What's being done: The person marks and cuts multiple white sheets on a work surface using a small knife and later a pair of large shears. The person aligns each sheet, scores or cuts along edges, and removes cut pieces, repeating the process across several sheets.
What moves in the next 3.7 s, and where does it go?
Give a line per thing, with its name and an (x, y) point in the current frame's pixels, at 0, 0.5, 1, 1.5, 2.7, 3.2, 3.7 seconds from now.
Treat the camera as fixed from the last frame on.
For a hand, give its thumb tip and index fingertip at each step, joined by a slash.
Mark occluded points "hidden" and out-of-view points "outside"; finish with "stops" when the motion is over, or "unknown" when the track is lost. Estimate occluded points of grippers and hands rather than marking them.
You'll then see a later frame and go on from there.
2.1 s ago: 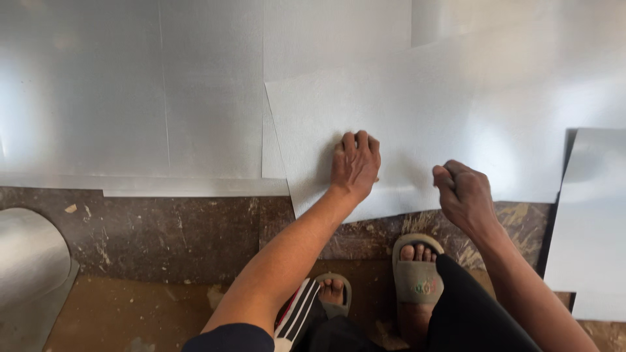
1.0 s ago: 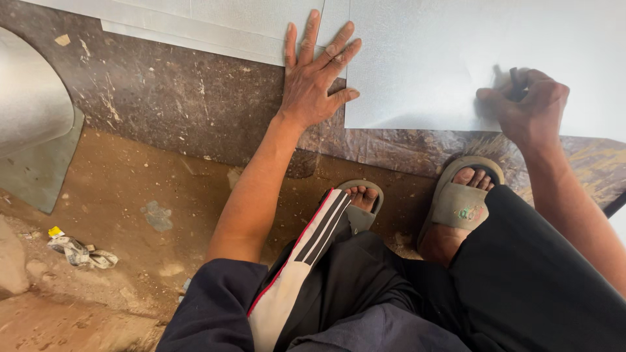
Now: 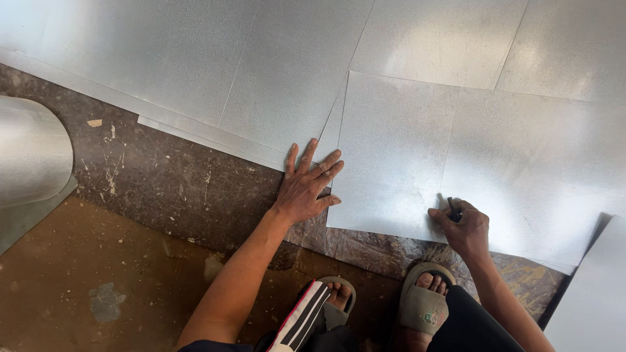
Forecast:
short creased metal template sheet: (447, 161) (446, 163) (441, 167) (440, 172) (451, 172) (436, 174) (431, 172)
small dark scribing knife: (453, 208) (452, 208) (456, 213) (454, 213) (491, 178) (475, 116) (455, 268)
left hand: (340, 203)/(343, 165) (340, 203)/(343, 165) (343, 205)/(345, 168) (341, 204)/(344, 168) (415, 196)/(430, 136) (414, 197)/(429, 134) (406, 186)/(427, 136)
right hand: (432, 212)/(444, 215) (432, 212)/(444, 213) (435, 213)/(446, 222) (433, 213)/(443, 217) (499, 167)/(473, 180) (472, 111)/(466, 131) (453, 271)/(450, 281)

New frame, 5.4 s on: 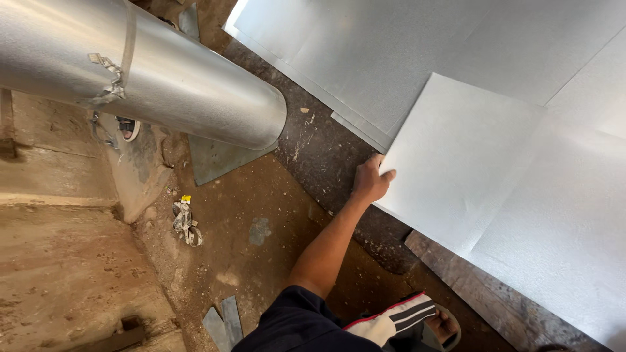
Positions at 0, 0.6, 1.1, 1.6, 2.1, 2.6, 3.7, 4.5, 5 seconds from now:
short creased metal template sheet: (509, 181) outside outside outside outside outside outside (625, 266) outside
long scored metal sheet: outside outside (467, 189) (462, 189) (461, 187) (485, 162) (476, 164) (491, 171) (510, 167)
left hand: (396, 170)/(383, 154) (501, 233)/(490, 213) (522, 236)/(550, 176) (513, 235)/(536, 176) (510, 235)/(533, 176) (514, 232)/(543, 176) (511, 233)/(542, 178) (507, 234)/(536, 180) (603, 296)/outside

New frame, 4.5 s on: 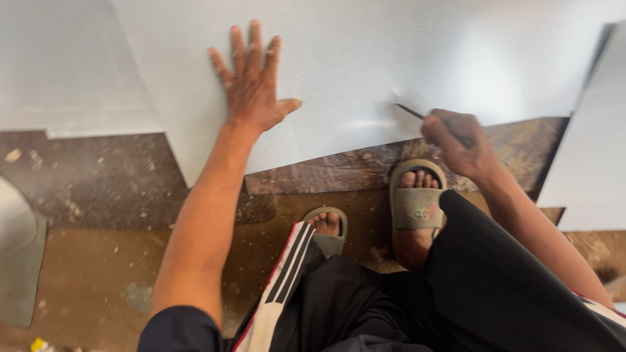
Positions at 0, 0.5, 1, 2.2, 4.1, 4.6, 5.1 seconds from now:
short creased metal template sheet: (377, 64) (406, 47) (403, 48) (376, 39) (417, 69) (414, 69) (413, 64)
long scored metal sheet: (191, 88) (210, 63) (210, 63) (210, 63) hidden hidden hidden
small dark scribing knife: (430, 121) (432, 112) outside (514, 88) (437, 99) (433, 101) (426, 103)
left hand: (299, 106)/(275, 40) (382, 98)/(377, 18) (381, 102)/(376, 31) (299, 87)/(277, 40) unknown
right hand: (429, 119)/(429, 144) (427, 98)/(429, 129) outside (479, 104)/(485, 95) (417, 112)/(434, 110) (412, 114)/(429, 108) (409, 116)/(424, 108)

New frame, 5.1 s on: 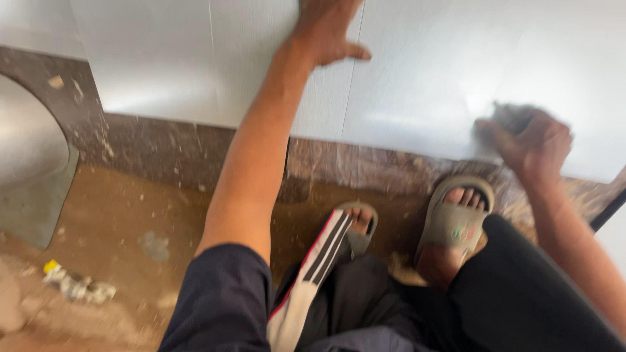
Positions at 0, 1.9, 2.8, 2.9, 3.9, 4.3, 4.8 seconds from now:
short creased metal template sheet: (509, 68) (506, 63) (504, 57) (498, 51) (498, 59) (504, 51) (502, 44)
long scored metal sheet: hidden (211, 55) (205, 2) stops
small dark scribing knife: (509, 115) (515, 112) (517, 118) (611, 125) outside (464, 196) outside
right hand: (485, 126)/(503, 121) (486, 120)/(502, 110) (499, 115)/(509, 134) (605, 90)/(560, 107) outside/(559, 10) (463, 188)/(453, 204) (612, 169)/(606, 165)

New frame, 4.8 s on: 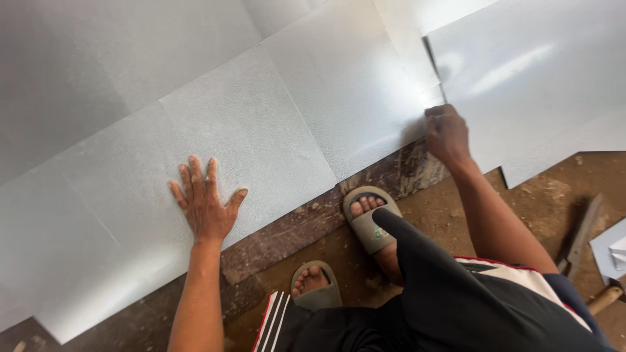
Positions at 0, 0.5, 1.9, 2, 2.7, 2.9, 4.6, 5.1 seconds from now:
short creased metal template sheet: (298, 112) (245, 137) (243, 141) (243, 139) (246, 151) (245, 151) (229, 129) (233, 131)
small dark scribing knife: (442, 103) (378, 148) (376, 156) (375, 157) (369, 162) (369, 163) hidden hidden
left hand: (247, 191)/(212, 160) (236, 199)/(198, 162) (232, 94)/(194, 66) (233, 85)/(195, 55) (235, 103)/(204, 75) (236, 102)/(206, 74) (270, 100)/(234, 81) unknown
right hand: (433, 122)/(429, 122) (367, 156)/(370, 140) (370, 171)/(384, 177) (370, 172)/(386, 180) (366, 175)/(363, 156) (366, 174)/(365, 161) unknown

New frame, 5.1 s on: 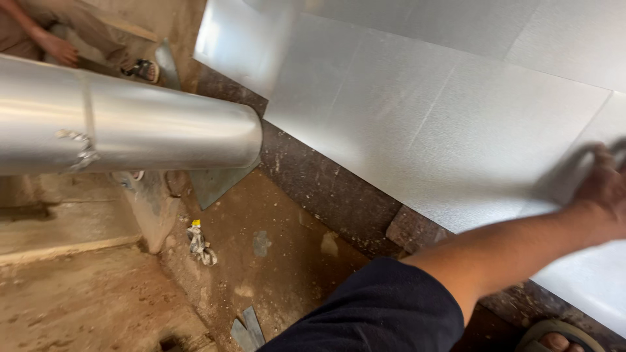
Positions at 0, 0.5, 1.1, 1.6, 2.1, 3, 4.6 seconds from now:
short creased metal template sheet: (558, 169) (557, 174) (546, 192) (546, 183) (550, 176) (553, 176) (550, 168)
small dark scribing knife: hidden hidden (517, 230) (564, 171) (581, 136) outside outside

